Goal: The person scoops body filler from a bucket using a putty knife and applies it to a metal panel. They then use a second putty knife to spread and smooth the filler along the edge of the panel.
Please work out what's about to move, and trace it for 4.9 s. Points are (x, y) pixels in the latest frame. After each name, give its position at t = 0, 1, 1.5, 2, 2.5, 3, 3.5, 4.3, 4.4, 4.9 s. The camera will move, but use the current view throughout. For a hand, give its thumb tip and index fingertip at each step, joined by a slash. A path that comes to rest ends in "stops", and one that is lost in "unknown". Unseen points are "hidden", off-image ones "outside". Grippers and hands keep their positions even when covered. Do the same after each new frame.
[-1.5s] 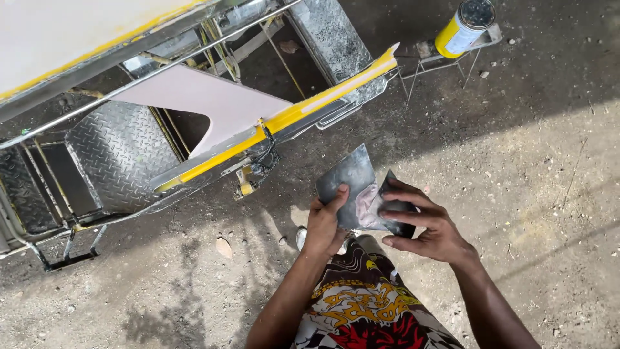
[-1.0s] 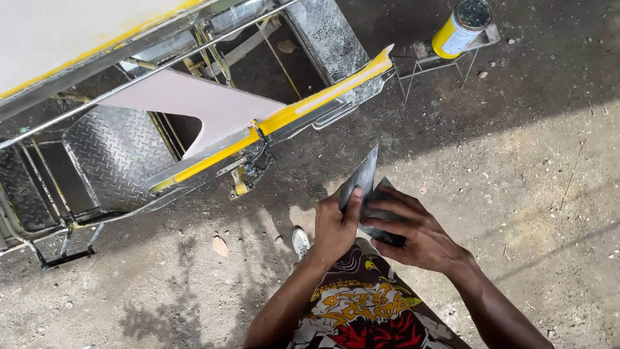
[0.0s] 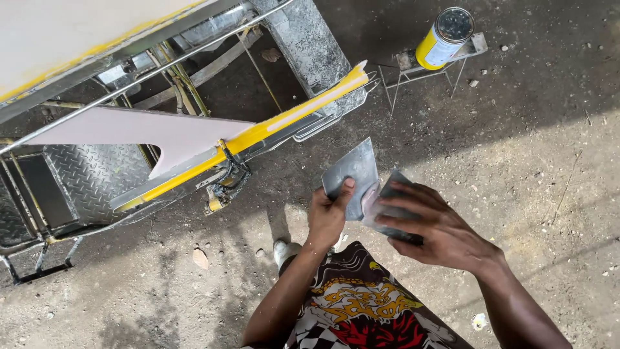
large metal putty knife with a blob of pink filler: (353, 180) (381, 176) (305, 191) (276, 183) (244, 154) (233, 168) (232, 177) (228, 166) (230, 169) (219, 170)
small dark metal putty knife: (397, 207) (409, 203) (378, 175) (301, 189) (274, 149) (263, 111) (264, 122) (248, 159) (258, 154) (263, 145)
left hand: (353, 184)/(353, 204) (380, 179)/(380, 181) (297, 191)/(304, 191) (275, 182)/(282, 191) (239, 152)/(246, 159) (227, 169)/(234, 172) (226, 177)/(235, 183) (225, 167)/(232, 169) (222, 169)/(227, 170) (217, 169)/(226, 175)
right hand: (391, 242)/(377, 218) (402, 234)/(390, 213) (370, 215)/(357, 196) (299, 218)/(288, 200) (281, 168)/(267, 160) (260, 126)/(256, 113) (258, 134)/(256, 123) (252, 173)/(245, 163) (261, 172)/(252, 163) (266, 161)/(255, 152)

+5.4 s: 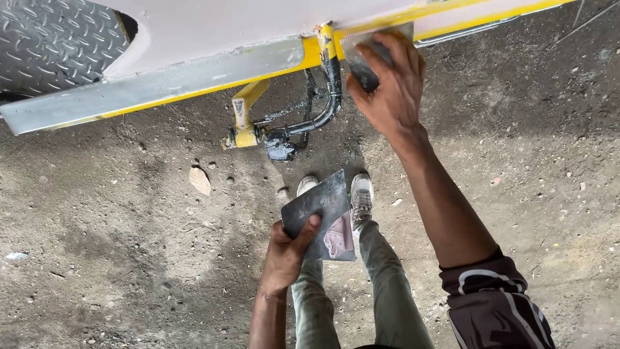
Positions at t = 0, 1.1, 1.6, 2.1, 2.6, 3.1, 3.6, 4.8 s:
large metal putty knife with a blob of pink filler: (321, 217) (317, 224) (318, 225) (318, 226) (319, 222) (340, 191) (382, 182) (362, 186)
small dark metal putty knife: (377, 55) (405, 69) (395, 96) (381, 93) (410, 56) (423, 119) (477, 195) (446, 64)
left hand: (316, 221)/(325, 220) (313, 227)/(322, 233) (314, 227)/(322, 233) (314, 229)/(323, 233) (313, 227)/(321, 237) (337, 198)/(343, 207) (374, 184)/(377, 183) (359, 187)/(364, 197)
right hand: (352, 80)/(362, 51) (376, 90)/(391, 62) (370, 114)/(383, 87) (353, 107)/(366, 82) (382, 78)/(399, 50) (401, 148)/(410, 117) (463, 233)/(455, 218) (417, 85)/(433, 60)

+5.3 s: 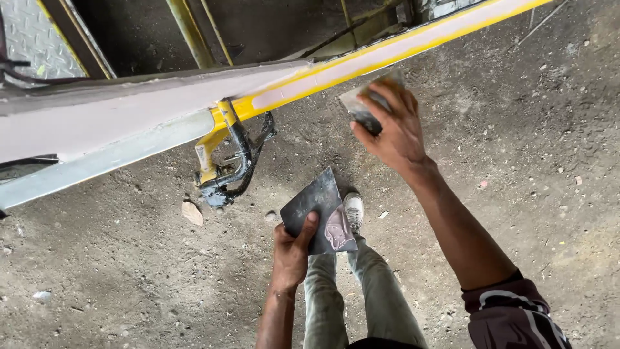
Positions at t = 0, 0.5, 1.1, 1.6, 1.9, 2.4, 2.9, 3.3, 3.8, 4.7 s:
large metal putty knife with a blob of pink filler: (319, 214) (311, 216) (296, 219) (284, 233) (276, 229) (279, 219) (258, 240) (263, 234) (342, 215) (332, 213)
small dark metal putty knife: (372, 101) (352, 88) (363, 213) (317, 106) (327, 131) (333, 238) (284, 120) (318, 170) (408, 213) (399, 87)
left hand: (313, 218)/(322, 228) (306, 221)/(316, 228) (286, 222)/(293, 219) (277, 239)/(285, 230) (270, 234)/(279, 226) (271, 226)/(278, 221) (248, 246)/(253, 238) (256, 237)/(264, 230) (335, 210)/(338, 205) (330, 212)/(336, 215)
right hand: (353, 124)/(362, 97) (330, 113)/(341, 85) (355, 248)/(345, 219) (295, 126)/(310, 95) (304, 144)/(315, 117) (331, 285)/(322, 259) (262, 142)/(269, 117) (299, 184)/(304, 160) (401, 251)/(393, 233) (374, 112)/(385, 86)

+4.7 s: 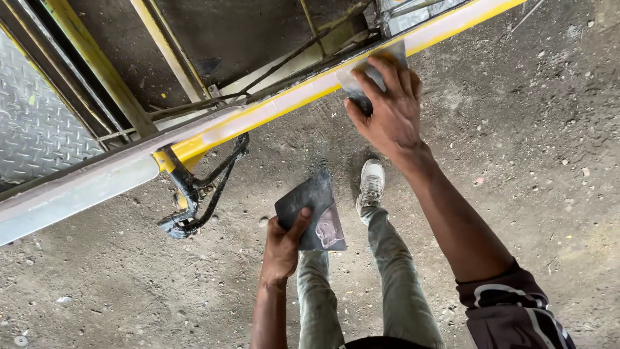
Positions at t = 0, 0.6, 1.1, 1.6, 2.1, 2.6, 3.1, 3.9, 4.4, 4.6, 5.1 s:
large metal putty knife with a blob of pink filler: (311, 213) (310, 214) (313, 217) (315, 204) (321, 205) (300, 215) (316, 191) (326, 192) (324, 198) (323, 199) (325, 193)
small dark metal putty knife: (372, 75) (388, 75) (367, 85) (380, 164) (384, 150) (348, 92) (368, 217) (405, 87) (389, 88) (397, 84) (406, 96)
left hand: (308, 213)/(316, 215) (306, 214)/(314, 223) (310, 215)/(318, 226) (313, 206)/(322, 212) (316, 209)/(324, 206) (295, 216)/(304, 220) (312, 193)/(320, 190) (322, 195)/(328, 194) (321, 199)/(327, 208) (320, 198)/(327, 209) (322, 188)/(329, 194)
right hand: (349, 104)/(356, 76) (365, 104)/(375, 74) (344, 117)/(354, 87) (367, 190)/(366, 162) (370, 182)/(367, 153) (327, 119)/(339, 85) (365, 243)/(360, 216) (388, 118)/(392, 91) (370, 111)/(375, 88) (379, 109)/(385, 84) (388, 118)/(394, 92)

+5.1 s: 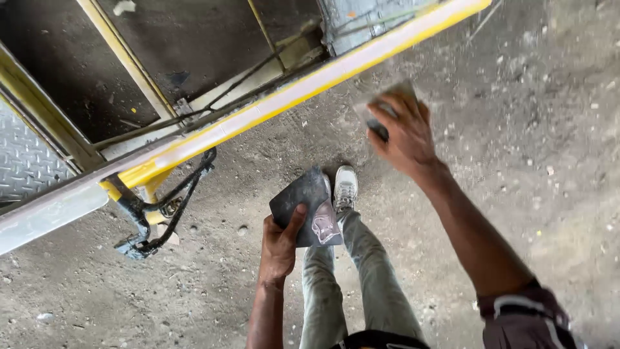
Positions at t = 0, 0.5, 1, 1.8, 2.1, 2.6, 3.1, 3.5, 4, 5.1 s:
large metal putty knife with a blob of pink filler: (306, 209) (329, 196) (312, 188) (321, 193) (350, 193) (360, 186) (372, 191) (379, 169) (368, 181) (374, 186)
small dark metal putty knife: (386, 108) (408, 194) (413, 128) (391, 160) (418, 212) (444, 156) (426, 53) (444, 178) (411, 98) (459, 186)
left hand: (303, 205)/(311, 210) (320, 193)/(326, 187) (311, 195)/(317, 193) (315, 192)/(322, 195) (338, 193)/(344, 188) (358, 189)/(361, 186) (367, 193)/(371, 195) (375, 172)/(379, 170) (362, 183)/(367, 180) (371, 180)/(372, 171)
right hand: (370, 130)/(373, 104) (398, 237)/(391, 217) (393, 153)/(393, 132) (375, 181)/(374, 154) (405, 250)/(401, 226) (436, 186)/(431, 178) (399, 89)/(408, 66) (439, 214)/(435, 184) (395, 130)/(403, 94) (451, 228)/(440, 208)

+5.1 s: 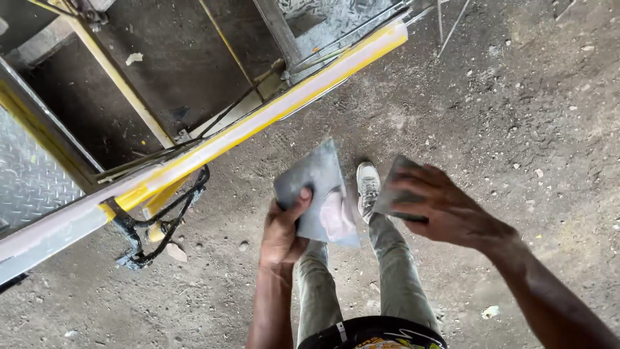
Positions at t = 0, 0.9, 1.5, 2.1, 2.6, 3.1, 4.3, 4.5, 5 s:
large metal putty knife with a blob of pink filler: (316, 194) (328, 194) (331, 184) (347, 161) (391, 154) (347, 177) (356, 162) (383, 165) (381, 151)
small dark metal putty knife: (403, 191) (374, 98) (359, 90) (426, 160) (442, 177) (395, 94) (407, 186) (422, 191) (447, 173)
left hand: (310, 189)/(315, 180) (319, 194)/(323, 193) (325, 184)/(327, 182) (341, 167)/(340, 165) (391, 154)/(383, 166) (341, 177)/(341, 175) (350, 170)/(349, 166) (375, 162)/(372, 152) (381, 151)/(375, 154)
right hand: (399, 232)/(384, 213) (402, 76)/(370, 70) (390, 71)/(363, 81) (431, 177)/(419, 144) (455, 218)/(441, 193) (398, 96)/(392, 86) (418, 201)/(410, 184) (415, 215)/(414, 195) (454, 202)/(443, 180)

